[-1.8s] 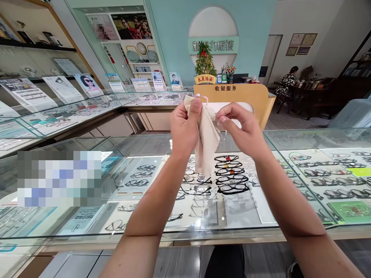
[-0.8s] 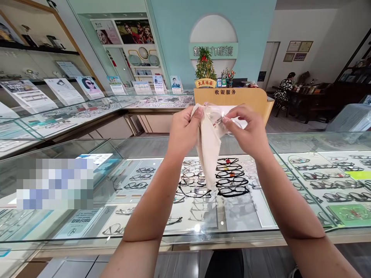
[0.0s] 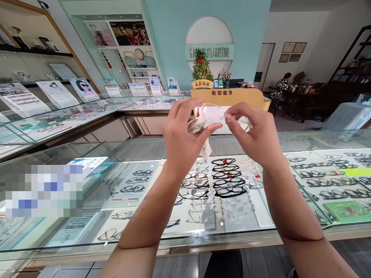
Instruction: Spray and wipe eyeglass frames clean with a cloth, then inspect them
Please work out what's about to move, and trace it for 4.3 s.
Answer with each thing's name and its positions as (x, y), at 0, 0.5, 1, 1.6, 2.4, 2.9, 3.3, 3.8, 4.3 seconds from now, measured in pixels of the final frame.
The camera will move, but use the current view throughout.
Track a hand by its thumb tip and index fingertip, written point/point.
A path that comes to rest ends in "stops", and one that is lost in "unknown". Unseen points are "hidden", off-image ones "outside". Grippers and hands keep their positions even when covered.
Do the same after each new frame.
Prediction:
clear pinkish eyeglasses: (223, 115) (212, 104) (214, 100) (215, 99) (214, 100) (211, 102) (215, 100) stops
beige cleaning cloth: (201, 133) (189, 132) stops
left hand: (223, 124)/(208, 103) (206, 116)/(185, 98) (205, 114)/(186, 100) (204, 112)/(189, 101) (205, 112)/(191, 99) (203, 113)/(187, 97) (207, 112)/(191, 102) (210, 113)/(194, 100) (211, 114)/(194, 101)
right hand: (225, 119)/(225, 121) (224, 120)/(231, 101) (228, 115)/(239, 95) (229, 112)/(239, 96) (228, 112)/(233, 101) (224, 115)/(227, 107) (232, 112)/(233, 96) (232, 112)/(235, 94) (231, 112)/(233, 98)

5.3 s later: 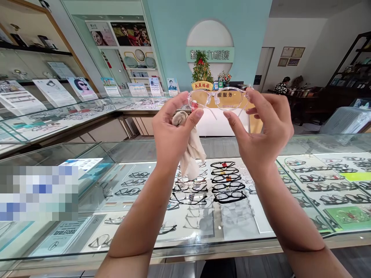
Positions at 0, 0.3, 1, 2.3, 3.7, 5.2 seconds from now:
clear pinkish eyeglasses: (216, 98) (215, 99) (209, 101) (215, 103) (214, 106) hidden
beige cleaning cloth: (191, 145) (193, 146) (187, 131) (190, 132) (195, 143) (173, 261)
left hand: (204, 109)/(189, 95) (207, 111)/(190, 95) (208, 115)/(178, 95) (207, 117)/(178, 98) (213, 115)/(181, 100) (185, 198)/(188, 190)
right hand: (230, 110)/(239, 85) (225, 112)/(237, 84) (229, 113)/(231, 95) (250, 99)/(241, 98) (243, 103)/(238, 110) (266, 205)/(264, 201)

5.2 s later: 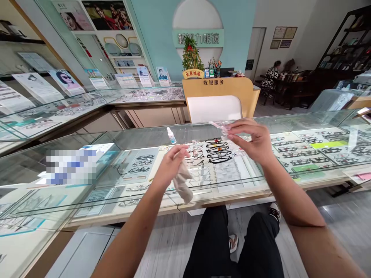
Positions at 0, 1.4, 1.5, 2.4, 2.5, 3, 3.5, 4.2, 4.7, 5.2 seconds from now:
clear pinkish eyeglasses: (225, 128) (252, 158) (242, 159) stops
clear grayish eyeglasses: hidden (240, 142) (240, 142) (228, 134) (223, 129) (215, 132) (215, 135) (216, 136) (218, 134) (220, 127)
beige cleaning cloth: (183, 181) (153, 192) (153, 192) (156, 185) (172, 163) (206, 152) (204, 153) (198, 153) (197, 150) (207, 150)
left hand: (186, 147)/(188, 149) (151, 174)/(148, 179) (150, 174)/(147, 179) (154, 164)/(155, 167) (174, 150)/(174, 154) (217, 134)/(213, 132) (215, 135)/(213, 134) (202, 130)/(205, 128) (198, 127)/(196, 122) (213, 140)/(219, 138)
right hand: (226, 137)/(226, 136) (255, 152)/(251, 151) (252, 151)/(248, 149) (234, 134)/(231, 132) (228, 132)/(225, 129) (221, 136)/(216, 136) (218, 135)/(216, 136) (218, 137)/(218, 139) (221, 133)/(221, 136) (225, 129)/(226, 132)

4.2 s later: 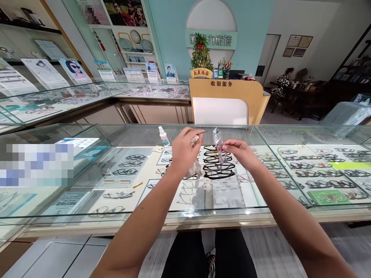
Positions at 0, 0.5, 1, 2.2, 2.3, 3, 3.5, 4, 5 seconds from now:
clear grayish eyeglasses: (219, 145) (222, 142) (225, 134) (246, 128) (245, 129) (246, 129) (238, 132) (230, 136) (228, 137)
beige cleaning cloth: (194, 164) (192, 161) (206, 162) (206, 165) stops
small white spray bottle: (164, 137) (164, 137) (164, 137) (162, 131) (162, 132) (161, 119) (203, 136) (201, 143) (209, 150)
left hand: (201, 136)/(205, 133) (196, 131)/(194, 125) (215, 150)/(223, 148) (178, 131)/(176, 126) (176, 132)/(173, 127) (172, 124)/(170, 116) (210, 143)/(206, 131) (199, 128)/(205, 147) (220, 147)/(213, 157)
right hand: (221, 147)/(221, 149) (225, 143)/(225, 146) (233, 137)/(233, 141) (251, 128)/(246, 132) (250, 129)/(246, 132) (251, 129)/(249, 131) (242, 133)/(242, 137) (232, 140)/(234, 143) (229, 140)/(230, 144)

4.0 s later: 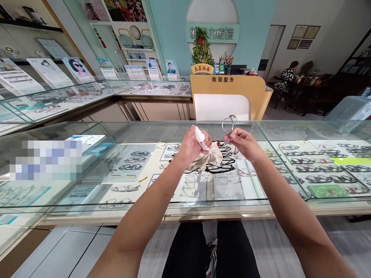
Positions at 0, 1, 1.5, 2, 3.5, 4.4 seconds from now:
clear grayish eyeglasses: (230, 132) (228, 132) (240, 127) (240, 127) (233, 128) (233, 130)
beige cleaning cloth: (207, 159) (207, 159) (207, 159) (207, 159) (207, 149) (220, 153)
small white spray bottle: (201, 138) (209, 146) (175, 127) hidden (165, 135) (165, 135)
left hand: (198, 124)/(205, 143) (220, 142)/(213, 152) (172, 113)/(179, 126) unknown
right hand: (231, 135)/(233, 139) (228, 135)/(229, 139) (242, 126)/(241, 130) (243, 125)/(242, 128) (236, 131)/(236, 135) (233, 131)/(232, 135)

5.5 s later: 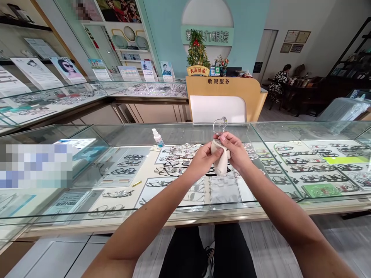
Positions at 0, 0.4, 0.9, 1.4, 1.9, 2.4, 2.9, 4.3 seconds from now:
clear grayish eyeglasses: (220, 133) (218, 134) (213, 129) (215, 132) (219, 134) (212, 140) stops
beige cleaning cloth: (220, 157) (216, 158) (215, 153) (214, 154) (213, 154) (205, 143) (209, 150) (206, 152)
left hand: (227, 149)/(222, 150) (221, 143)/(218, 147) (217, 141)/(216, 144) (214, 139)/(216, 145) (214, 138)/(216, 145) (203, 132)/(203, 143) (215, 147)/(211, 143) (207, 134)/(205, 144)
right hand: (221, 137)/(221, 140) (217, 140)/(218, 144) (219, 138)/(213, 135) (219, 138)/(212, 137) (217, 140)/(211, 138) (215, 145)/(212, 148) (216, 148)/(216, 153) (212, 152)/(212, 159)

